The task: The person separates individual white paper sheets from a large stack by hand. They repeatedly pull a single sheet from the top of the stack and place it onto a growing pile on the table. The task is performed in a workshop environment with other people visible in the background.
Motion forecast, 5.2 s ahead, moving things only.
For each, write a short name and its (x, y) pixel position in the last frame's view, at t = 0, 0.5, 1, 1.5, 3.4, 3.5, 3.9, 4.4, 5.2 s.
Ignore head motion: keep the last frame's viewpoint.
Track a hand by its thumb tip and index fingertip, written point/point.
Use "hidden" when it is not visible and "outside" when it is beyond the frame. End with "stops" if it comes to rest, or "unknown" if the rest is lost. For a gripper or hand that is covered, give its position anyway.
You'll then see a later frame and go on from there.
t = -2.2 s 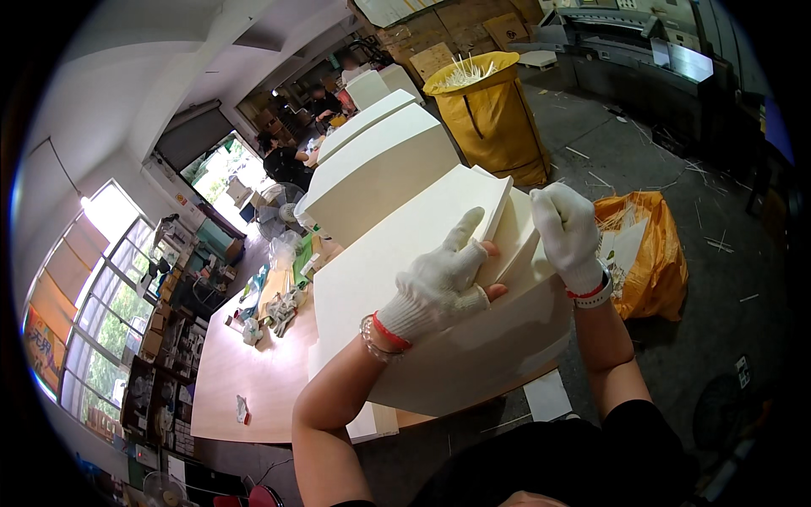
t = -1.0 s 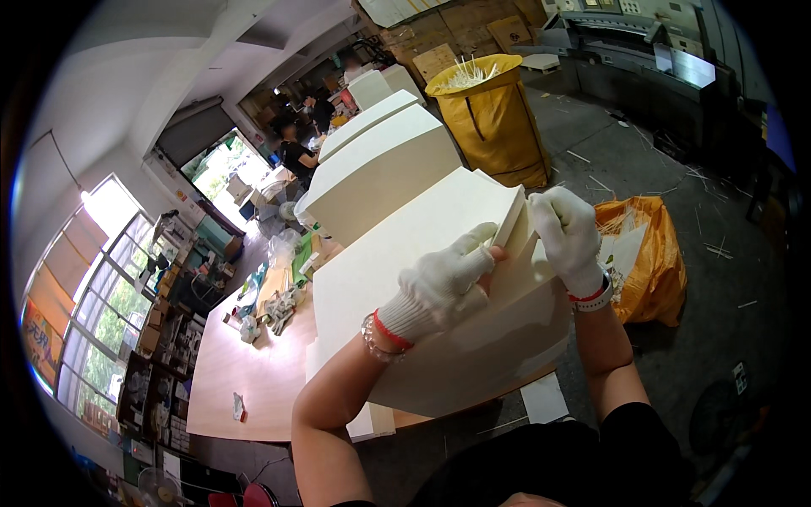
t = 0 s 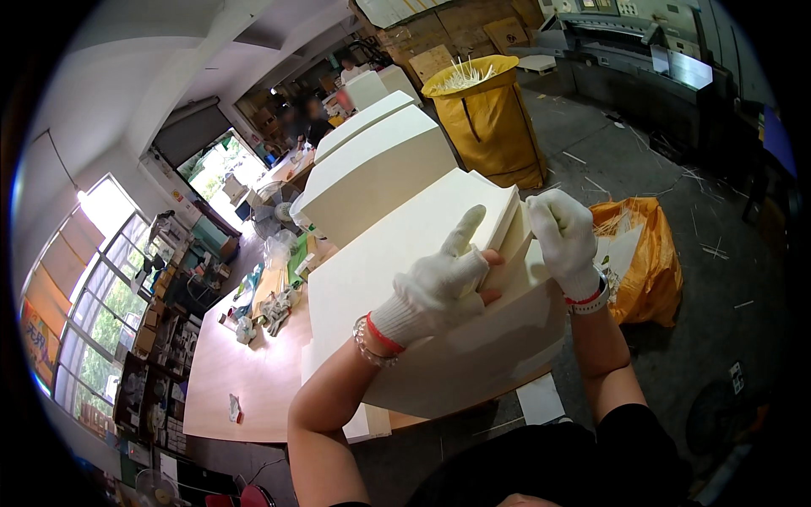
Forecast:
batch of white paper sheets: (399, 256) (395, 260) (412, 255) (364, 310) (310, 360) stops
batch of white paper sheets: hidden hidden hidden hidden (404, 268) (404, 268) (414, 253) (412, 253) (406, 256)
left hand: (486, 302)/(491, 262) (488, 284)/(496, 231) (368, 283)/(356, 253) (321, 354)/(322, 329) (478, 295)/(472, 288) (482, 292)/(475, 287) (481, 294)/(474, 294) (484, 310)/(472, 271) (484, 306)/(480, 264)
right hand: (532, 202)/(536, 218) (541, 170)/(520, 206) (527, 210)/(515, 209) (527, 200)/(515, 204) (557, 246)/(567, 252) (556, 248)/(570, 253) (497, 222)/(507, 218) (516, 219)/(517, 200) (524, 211)/(526, 212)

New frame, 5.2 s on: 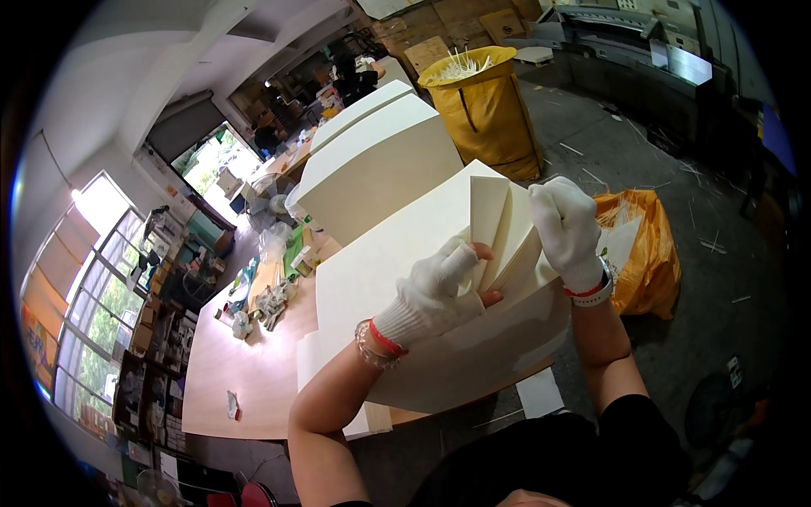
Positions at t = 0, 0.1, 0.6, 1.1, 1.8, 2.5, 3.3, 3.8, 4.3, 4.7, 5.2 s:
left hand: (490, 299)/(487, 256) (487, 291)/(491, 251) (495, 301)/(491, 259) (485, 290)/(498, 258) (473, 274)/(497, 255) (495, 296)/(489, 260) (488, 288)/(497, 250) (492, 293)/(498, 260) (482, 286)/(505, 260) (493, 301)/(497, 263) (485, 281)/(501, 242)
right hand: (533, 200)/(535, 201) (528, 202)/(531, 198) (529, 197)/(529, 202) (530, 198)/(527, 195) (531, 201)/(535, 209) (535, 201)/(534, 207) (533, 200)/(533, 207) (536, 197)/(536, 208) (534, 198)/(539, 214) (536, 198)/(539, 213) (572, 169)/(546, 199)

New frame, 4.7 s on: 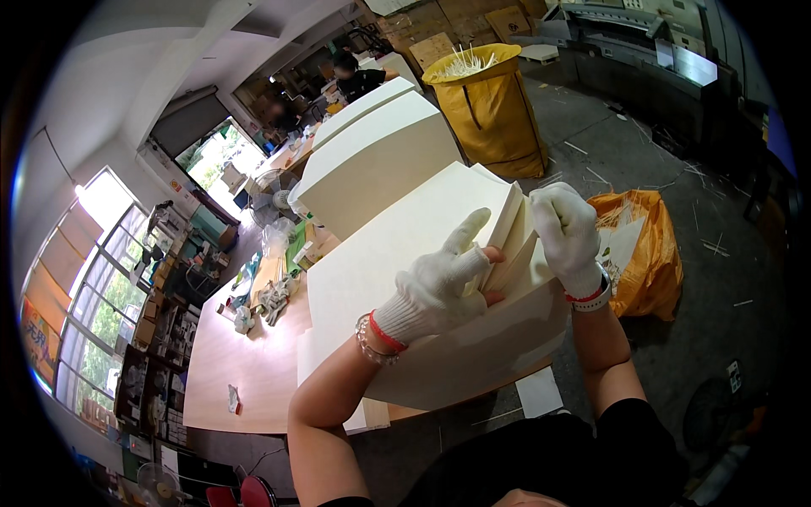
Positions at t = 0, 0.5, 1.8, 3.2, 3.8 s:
batch of white paper sheets: (400, 248) (402, 251) (334, 345) (295, 397) (312, 348)
left hand: (490, 301)/(494, 263) (481, 280)/(499, 242) (313, 381)/(320, 368) (334, 433)/(317, 437) (310, 418)/(286, 413)
right hand: (534, 198)/(537, 213) (572, 169)/(545, 199) (549, 187)/(540, 197) (554, 189)/(547, 201) (547, 195)/(537, 209)

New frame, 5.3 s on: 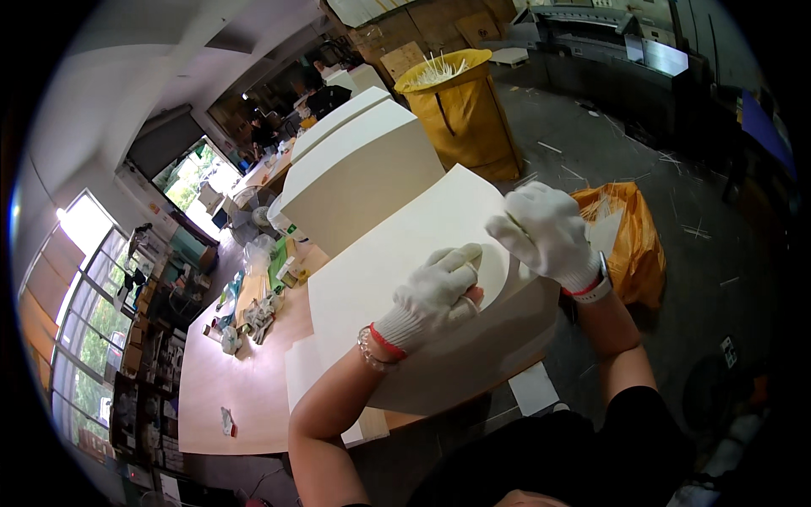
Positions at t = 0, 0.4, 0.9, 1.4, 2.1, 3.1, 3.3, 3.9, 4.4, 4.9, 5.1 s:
batch of white paper sheets: (405, 251) (403, 249) (398, 250) (396, 251) (396, 252) (392, 255) stops
left hand: (476, 291)/(468, 287) (470, 292)/(449, 286) (456, 284)/(470, 228) (474, 294)/(477, 252) (472, 296)/(478, 257) (464, 282)/(481, 258) (478, 286)/(476, 262) (467, 285)/(487, 256) (479, 287)/(489, 251) (488, 296)/(488, 259) (485, 296)/(489, 261)
right hand: (498, 219)/(514, 216) (506, 211)/(506, 197) (508, 204)/(505, 195) (510, 203)/(511, 206) (508, 199)/(514, 209) (510, 205)/(519, 221) (515, 207)/(514, 209) stops

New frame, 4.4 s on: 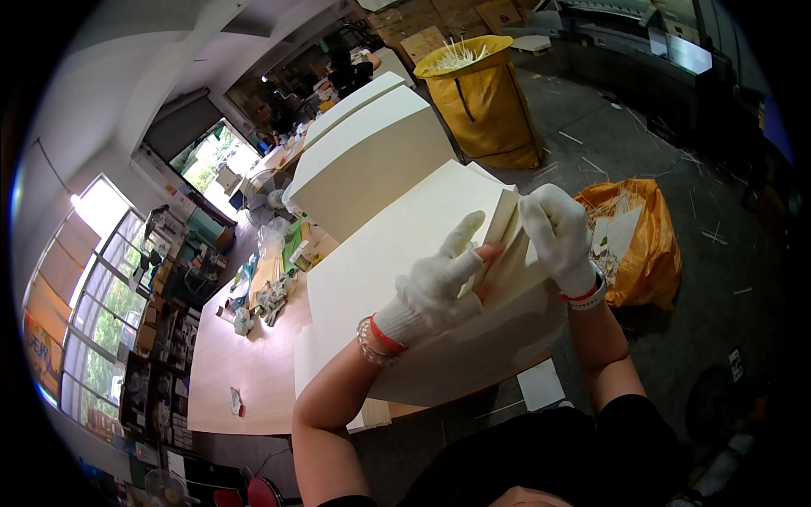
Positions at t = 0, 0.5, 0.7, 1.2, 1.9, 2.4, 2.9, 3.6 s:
batch of white paper sheets: (400, 247) (399, 248) (399, 248) (401, 247) (400, 251) (409, 249) (421, 232) (362, 321)
left hand: (485, 286)/(497, 251) (494, 296)/(496, 258) (491, 296)/(497, 260) (487, 296)/(494, 264) (491, 287)/(505, 244) (497, 276)/(492, 237) (364, 267)/(331, 240) (315, 409)/(311, 391)
right hand: (521, 207)/(523, 209) (524, 202)/(526, 212) (525, 203)/(527, 211) (526, 202)/(532, 216) (563, 181)/(548, 189) (522, 195)/(518, 216) (542, 194)/(524, 190) (544, 181)/(534, 193)

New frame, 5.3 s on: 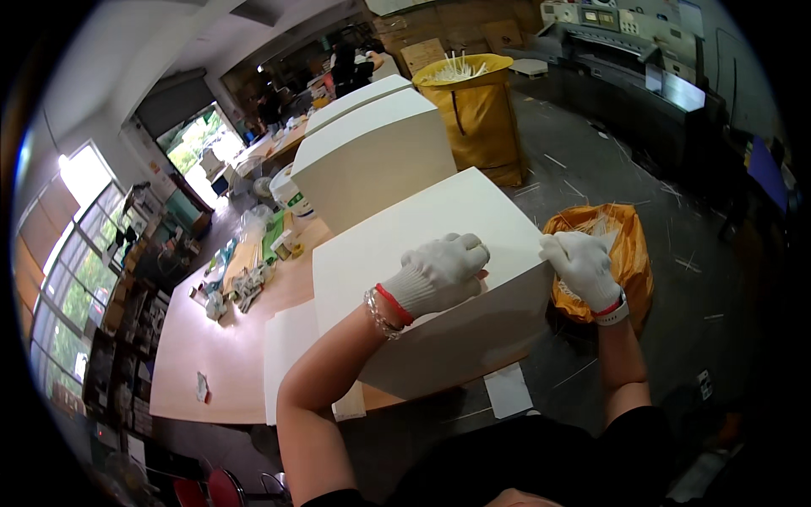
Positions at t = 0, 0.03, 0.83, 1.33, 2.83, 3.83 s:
left hand: (469, 278)/(471, 269) (473, 276)/(473, 268) (486, 285)/(470, 262) (477, 277)/(494, 239) (489, 281)/(498, 247) (494, 284)/(482, 254)
right hand: (545, 250)/(551, 250) (545, 248)/(552, 249) (526, 207)/(524, 197) (529, 203)/(529, 204) (525, 207)/(529, 196) (530, 209)/(529, 201)

